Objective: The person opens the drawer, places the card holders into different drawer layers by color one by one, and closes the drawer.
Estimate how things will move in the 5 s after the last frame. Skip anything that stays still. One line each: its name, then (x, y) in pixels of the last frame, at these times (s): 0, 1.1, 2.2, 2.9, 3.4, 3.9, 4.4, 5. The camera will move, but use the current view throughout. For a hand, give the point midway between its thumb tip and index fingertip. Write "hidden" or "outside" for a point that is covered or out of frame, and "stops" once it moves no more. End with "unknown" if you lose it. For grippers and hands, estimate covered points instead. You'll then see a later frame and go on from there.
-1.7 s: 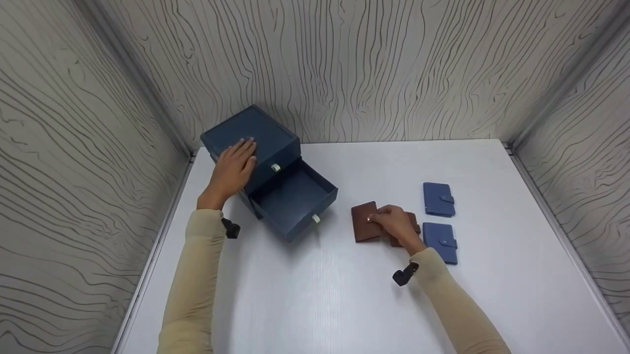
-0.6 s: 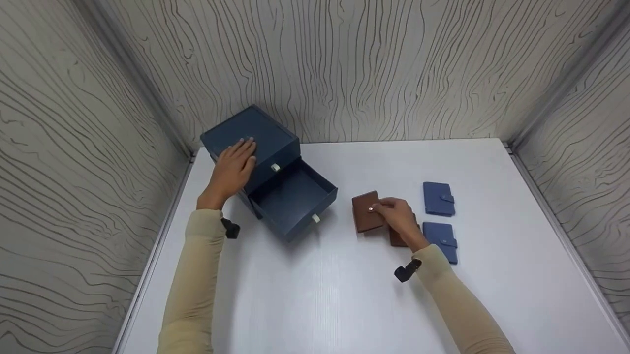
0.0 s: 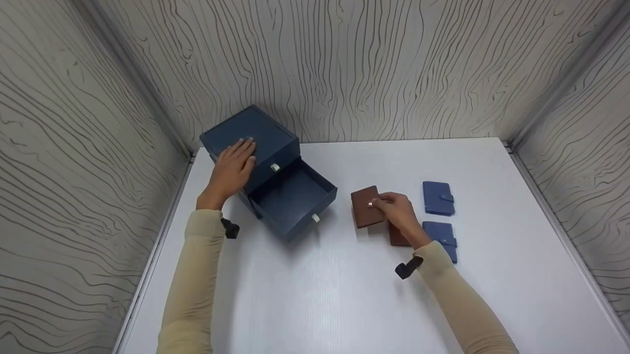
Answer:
brown leather card holder: (367, 206) (363, 190) (342, 182) (326, 180) (318, 181) (310, 184) (302, 188) (294, 193)
right hand: (382, 207) (379, 190) (357, 180) (341, 179) (333, 179) (324, 182) (316, 185) (307, 192)

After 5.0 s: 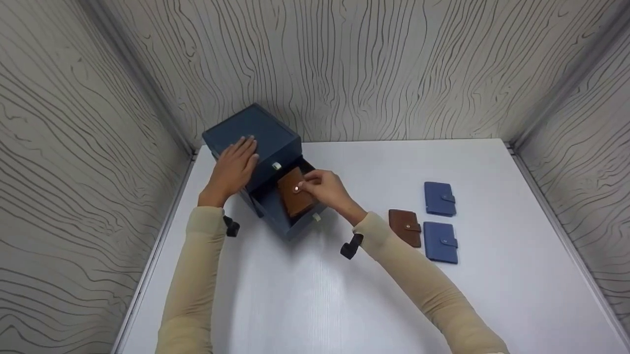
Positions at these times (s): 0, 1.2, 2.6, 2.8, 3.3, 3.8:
brown leather card holder: (295, 192) (286, 204) (289, 210) stops
right hand: (308, 191) (299, 204) (316, 195) (320, 194) (333, 194) unknown

